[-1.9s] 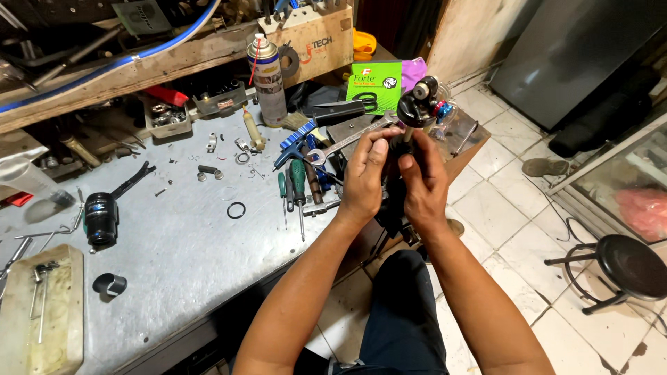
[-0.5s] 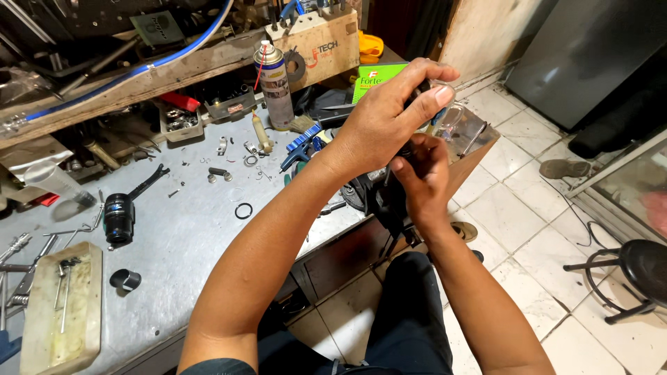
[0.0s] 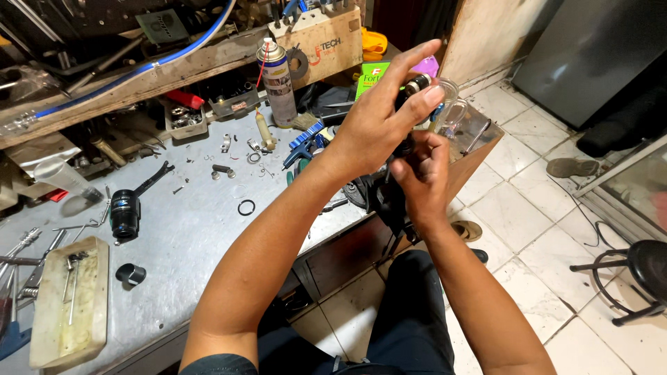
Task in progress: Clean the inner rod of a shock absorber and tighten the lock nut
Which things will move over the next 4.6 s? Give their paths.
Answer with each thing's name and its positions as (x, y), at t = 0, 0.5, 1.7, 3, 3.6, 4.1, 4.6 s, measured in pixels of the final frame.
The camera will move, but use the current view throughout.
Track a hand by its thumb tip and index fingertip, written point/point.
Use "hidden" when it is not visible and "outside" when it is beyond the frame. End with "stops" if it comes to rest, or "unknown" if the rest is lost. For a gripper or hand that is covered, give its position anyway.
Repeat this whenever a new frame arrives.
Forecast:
black shock absorber head with inner rod and piston: (415, 99) (408, 107) (411, 109) stops
left hand: (433, 92)/(436, 48) (397, 152)/(399, 123) (394, 146)/(401, 123) (397, 151)/(399, 132) (384, 148)/(402, 139) (379, 146)/(396, 139) (395, 145)/(409, 135)
right hand: (401, 156)/(415, 136) (423, 147)/(414, 127) (401, 128)/(403, 110) (403, 130)/(404, 119) (403, 131)/(404, 127) (393, 154)/(399, 132) (403, 142)/(405, 112)

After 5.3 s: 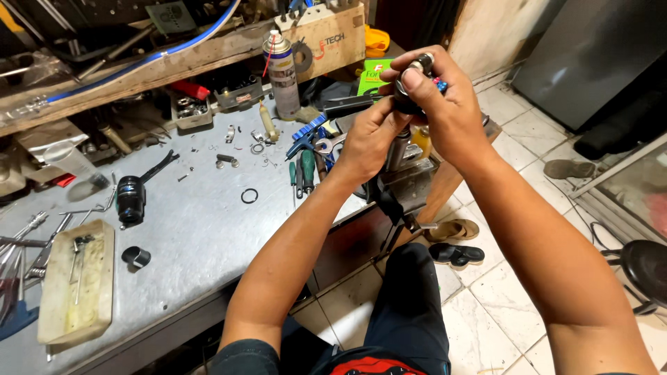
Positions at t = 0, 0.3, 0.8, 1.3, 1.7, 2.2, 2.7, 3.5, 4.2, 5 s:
black shock absorber head with inner rod and piston: (413, 92) (416, 82) (374, 88) (379, 93) (349, 105) (214, 210) (197, 196) stops
left hand: (406, 112)/(416, 113) (413, 107)/(422, 103) (388, 102)/(400, 93) (390, 111)/(403, 100) (353, 126)/(372, 120) (212, 224)/(213, 236) (196, 211)/(187, 214) (230, 202)/(226, 195) (396, 135)/(409, 129) (407, 148)/(399, 135)
right hand: (407, 76)/(396, 66) (413, 62)/(400, 51) (430, 190)/(435, 167) (410, 293)/(407, 286) (395, 298)/(393, 294) (387, 296)/(385, 294) (386, 295)/(385, 291) (381, 294)/(380, 292) (398, 292)/(396, 291) (444, 235)/(431, 236)

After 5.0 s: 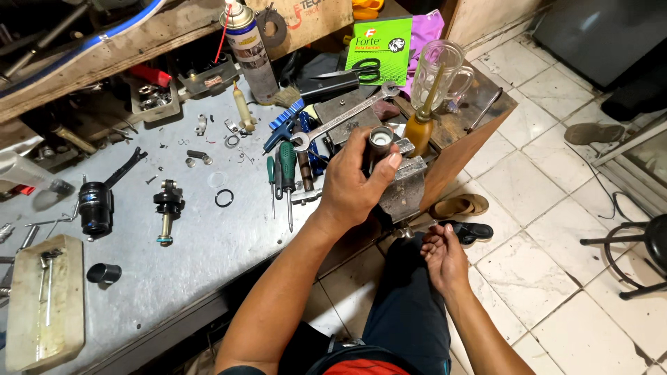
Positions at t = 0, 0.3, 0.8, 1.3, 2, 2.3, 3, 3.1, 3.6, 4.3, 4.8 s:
dark metal shock damper tube: (379, 148) (378, 152) (382, 151) (374, 149) (361, 152) (363, 151) (368, 153) (368, 154) (370, 154) (378, 146) (382, 145)
steel vise handle: (422, 227) (419, 232) (415, 240) (413, 242) (422, 223) (422, 223) (422, 223) (422, 223) (422, 223) (421, 227) (411, 241)
long metal hex key: (485, 110) (485, 110) (485, 110) (485, 110) (485, 110) (485, 110) (483, 100) (483, 103) (472, 111) (455, 111) (455, 111)
left hand: (394, 155)/(385, 138) (397, 152)/(384, 140) (394, 154)/(381, 143) (393, 153)/(381, 142) (390, 153)/(380, 135) (390, 153)/(379, 133) (392, 150)/(381, 128) (391, 150)/(380, 128) (392, 151)/(379, 129) (378, 153)/(382, 133) (390, 156)/(374, 149)
right hand: (448, 228)/(433, 229) (427, 252)/(419, 251) (435, 242)/(427, 242) (420, 252)/(415, 249) (430, 249)/(426, 253) (476, 170)/(473, 164) (478, 124)/(470, 117) (480, 126)/(473, 119) (458, 129)/(458, 116) (442, 226)/(428, 224) (420, 253)/(414, 253)

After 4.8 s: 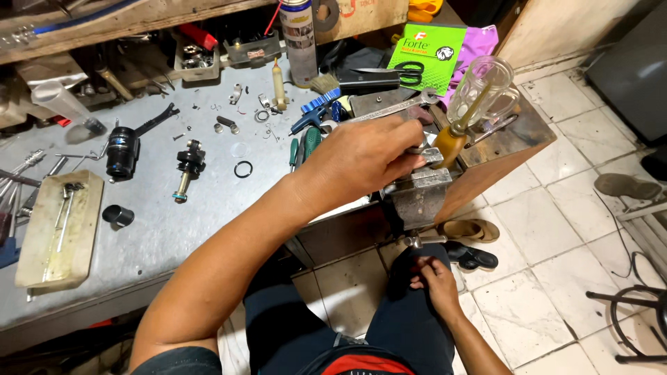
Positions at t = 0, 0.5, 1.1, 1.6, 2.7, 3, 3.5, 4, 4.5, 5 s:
dark metal shock damper tube: (413, 146) (413, 143) (409, 144) (403, 139) (297, 207) (380, 291) (296, 213) (273, 197) (268, 196) (267, 193)
steel vise handle: (416, 250) (427, 237) (429, 235) hidden (369, 265) stops
left hand: (420, 158)/(406, 147) (420, 158)/(418, 140) (421, 165)/(406, 146) (410, 159)/(407, 136) (315, 224)/(313, 203) (390, 302)/(392, 277) (295, 218)/(297, 197) (284, 201)/(280, 182) stops
right hand: (422, 264)/(416, 263) (419, 264)/(415, 261) (462, 237)/(433, 235) (326, 276)/(328, 269) (396, 293)/(405, 292) (402, 292)/(407, 289) (393, 291)/(394, 285) outside/(339, 361) (323, 329)/(306, 262) (450, 214)/(450, 167)

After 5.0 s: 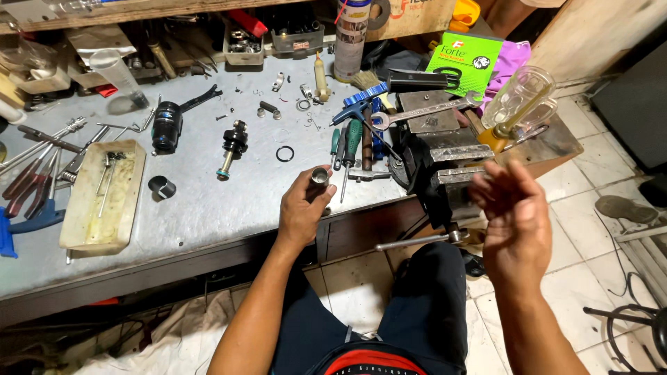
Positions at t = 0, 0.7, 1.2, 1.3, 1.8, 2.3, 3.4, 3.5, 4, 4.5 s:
right hand: (522, 207)/(513, 165) (369, 277)/(351, 250) (550, 259)/(508, 168) outside (454, 245)/(437, 230) (362, 262)/(373, 258) (529, 90)/(484, 70) (526, 92)/(482, 72) (535, 96)/(491, 70) (521, 95)/(481, 72)

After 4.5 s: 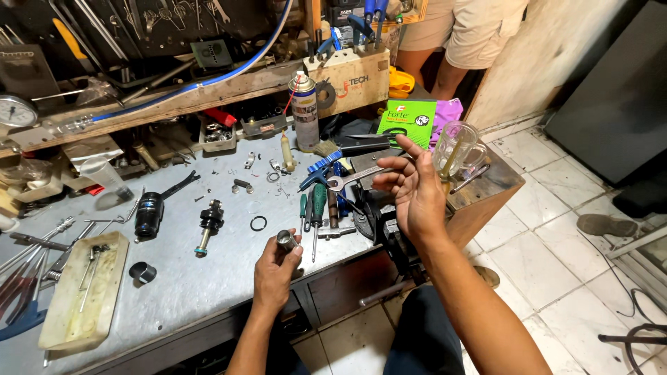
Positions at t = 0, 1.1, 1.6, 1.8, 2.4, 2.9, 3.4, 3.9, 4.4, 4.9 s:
right hand: (429, 154)/(400, 139) (433, 155)/(402, 140) (419, 158)/(417, 131) (418, 157)/(404, 135) (441, 154)/(392, 143) (397, 173)/(396, 137) (390, 176)/(373, 166) (389, 176)/(374, 173) (382, 178)/(370, 168) (381, 176)/(371, 170)

